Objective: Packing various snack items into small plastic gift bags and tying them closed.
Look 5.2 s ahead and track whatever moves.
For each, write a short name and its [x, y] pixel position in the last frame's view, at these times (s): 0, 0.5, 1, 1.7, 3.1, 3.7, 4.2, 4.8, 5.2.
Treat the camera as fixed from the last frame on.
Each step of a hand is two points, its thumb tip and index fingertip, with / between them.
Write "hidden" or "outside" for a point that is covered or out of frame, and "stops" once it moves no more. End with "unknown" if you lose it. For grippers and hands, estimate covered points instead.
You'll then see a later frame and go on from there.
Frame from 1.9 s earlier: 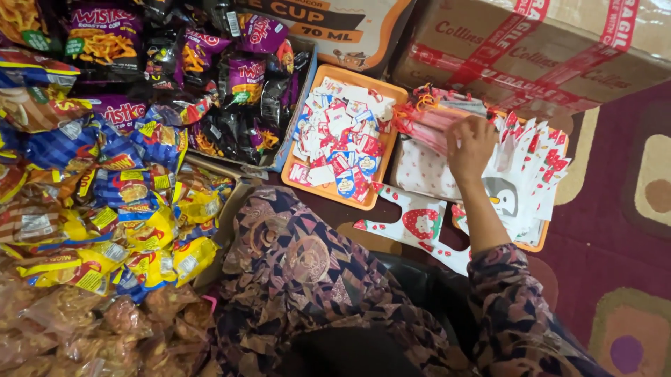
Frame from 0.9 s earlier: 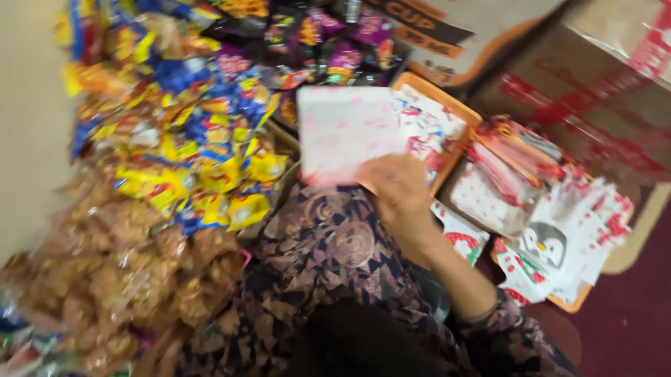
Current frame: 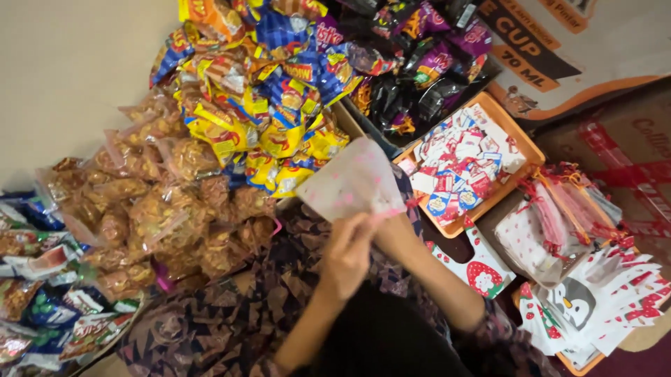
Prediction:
translucent pink-patterned drawstring bag: [354, 185] [356, 183] [363, 182] [381, 125] [322, 173] [346, 198] [339, 193] [319, 199] [293, 156]
black and purple Twistko snack packet: [431, 65] [431, 65] [431, 65] [429, 66] [388, 200] [364, 205] [351, 195] [311, 206] [292, 156]
blue and yellow snack packet: [335, 75] [335, 75] [335, 75] [335, 75] [335, 75] [335, 75] [335, 75] [335, 75] [320, 72]
left hand: [367, 229]/[378, 220] [365, 233]/[372, 225] [354, 202]/[361, 195] [367, 151]/[376, 130] [354, 224]/[371, 184] [387, 248]/[414, 224] [349, 240]/[354, 228] [293, 234]/[298, 200] [283, 180]/[281, 139]
right hand: [360, 216]/[363, 217] [349, 214]/[349, 210] [350, 201]/[348, 197] [437, 70]/[447, 52] [388, 225]/[395, 233] [380, 243]/[379, 236] [355, 239]/[355, 235] [334, 235]/[322, 230] [328, 113]/[319, 82]

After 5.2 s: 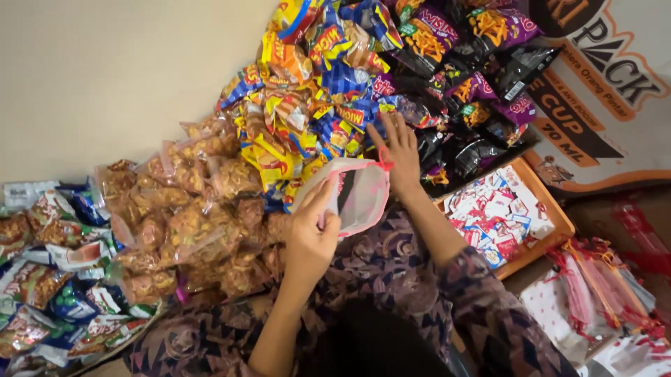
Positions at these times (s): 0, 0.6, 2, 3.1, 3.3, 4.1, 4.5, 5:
translucent pink-patterned drawstring bag: [344, 196] [339, 204] [298, 342] [225, 374] outside outside outside outside
black and purple Twistko snack packet: [338, 194] [342, 195] hidden hidden hidden outside outside hidden
blue and yellow snack packet: [367, 115] [413, 148] [312, 315] [185, 355] [149, 366] outside hidden hidden
green and white nut snack packet: hidden hidden hidden hidden hidden hidden [9, 362] outside
left hand: [330, 216]/[336, 179] [322, 216]/[341, 185] outside/[352, 358] outside/[208, 371] outside outside outside outside
right hand: [370, 155]/[368, 126] [420, 167]/[419, 140] [331, 347]/[327, 337] outside outside [107, 352]/[105, 351] [35, 365]/[24, 355] outside

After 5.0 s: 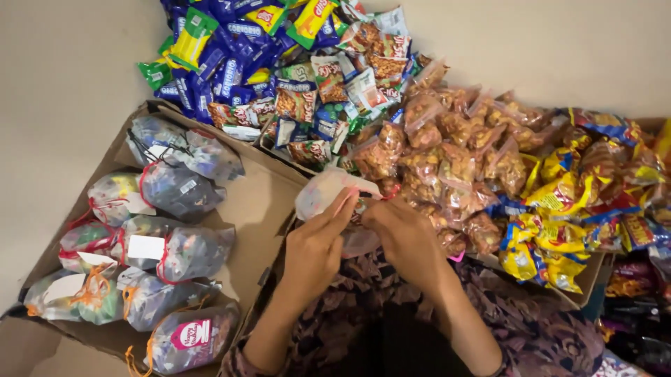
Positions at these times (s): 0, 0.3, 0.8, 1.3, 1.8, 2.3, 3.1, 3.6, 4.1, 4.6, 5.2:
translucent pink-patterned drawstring bag: [333, 204] [327, 206] [312, 208] [263, 148] [253, 116] [270, 141] [440, 341] [477, 374] [475, 371] [469, 370] [464, 364]
green and white nut snack packet: [362, 209] [345, 210] [316, 210] [261, 147] [251, 115] [265, 150] hidden hidden hidden hidden hidden
blue Goriorio cookie packet: hidden hidden hidden [224, 84] [222, 65] [254, 126] [439, 338] outside [469, 372] [466, 370] [462, 363]
left hand: [333, 228]/[360, 197] [347, 233]/[375, 200] [298, 212]/[323, 187] [216, 95]/[221, 85] [233, 89]/[227, 83] [225, 116]/[215, 113] [431, 338]/[432, 325] [453, 363]/[465, 365] [439, 364]/[450, 361] [431, 360]/[441, 354] [416, 342]/[428, 336]
right hand: [367, 218]/[361, 222] [372, 200]/[380, 205] [322, 197]/[317, 189] [282, 150]/[281, 125] [262, 122]/[263, 94] [276, 148]/[281, 114] [453, 356]/[447, 318] outside/[476, 367] [484, 373]/[482, 354] outside/[509, 365] outside

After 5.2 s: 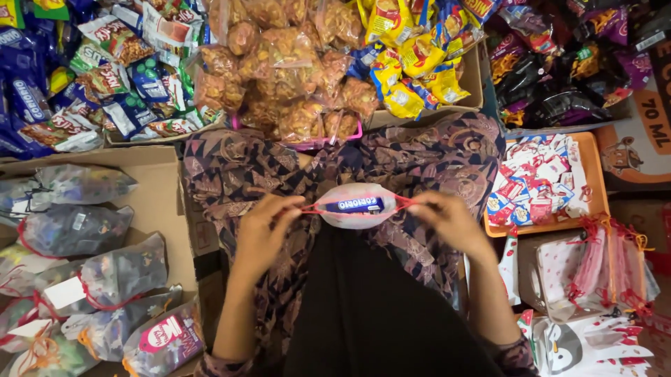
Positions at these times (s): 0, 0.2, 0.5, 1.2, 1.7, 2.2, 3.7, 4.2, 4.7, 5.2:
translucent pink-patterned drawstring bag: [356, 205] [361, 203] [360, 203] [394, 209] [454, 268] [469, 267] [462, 256] [443, 250] [443, 238] [456, 219]
red and white gift tag: hidden hidden hidden hidden hidden [501, 181] [492, 204] [469, 199] [477, 187] [484, 166]
left hand: [297, 211]/[303, 200] [255, 202]/[259, 193] [232, 205]/[231, 198] [402, 211]/[399, 173] [464, 211]/[468, 228] [485, 210]/[481, 226] [476, 205]/[478, 214] [457, 203]/[459, 212] [456, 191]/[463, 191] [460, 181]/[471, 176]
right hand: [410, 211]/[406, 208] [445, 202]/[442, 200] [465, 202]/[464, 198] [409, 222]/[402, 222] [529, 135]/[523, 134] [509, 187]/[514, 185] [494, 188]/[493, 174] [466, 178]/[468, 163] [504, 162]/[507, 153] [456, 193]/[465, 158]

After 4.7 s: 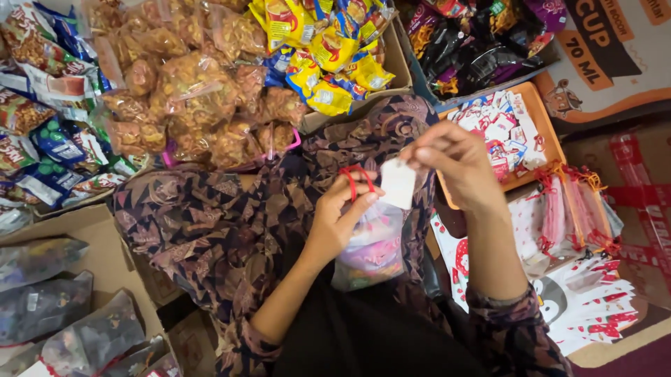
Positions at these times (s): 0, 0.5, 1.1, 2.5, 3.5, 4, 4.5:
translucent pink-patterned drawstring bag: [370, 247] [374, 227] [380, 226] [390, 238] [374, 230] [365, 223] [369, 232]
red and white gift tag: [397, 183] [391, 165] [363, 182] [385, 185] [375, 199] [381, 199] [372, 206]
left hand: [373, 195]/[382, 193] [367, 188]/[378, 181] [379, 214]/[380, 202] [390, 222]/[395, 216] [376, 218]/[378, 224] [364, 256]/[394, 226] [351, 232]/[356, 224]
right hand: [417, 153]/[418, 143] [372, 198]/[370, 162] [402, 194]/[399, 180] [400, 171]/[394, 180] [380, 234]/[384, 240] [395, 229]/[391, 236] [445, 178]/[444, 168]

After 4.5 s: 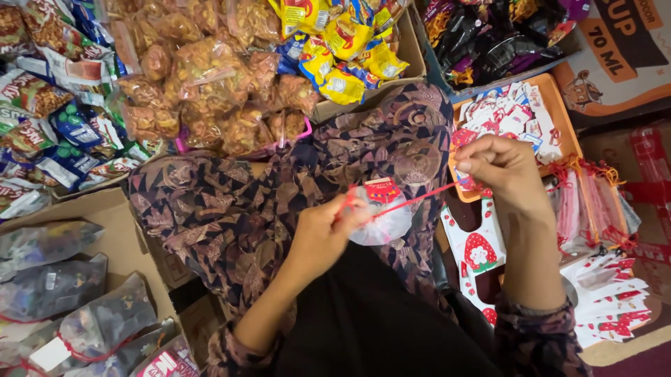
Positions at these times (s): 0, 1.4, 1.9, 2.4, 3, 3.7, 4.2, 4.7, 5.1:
translucent pink-patterned drawstring bag: [377, 217] [59, 335] [134, 333] [123, 335] [156, 318] [144, 325] hidden hidden hidden
red and white gift tag: [382, 191] outside [97, 344] [82, 343] [113, 346] hidden hidden hidden hidden
left hand: [360, 216]/[365, 208] [60, 357]/[18, 359] [129, 341]/[102, 355] [104, 344]/[71, 359] [161, 315]/[140, 314] [141, 317]/[107, 325] [278, 178]/[263, 152] [292, 184]/[283, 162] [289, 177]/[277, 160]

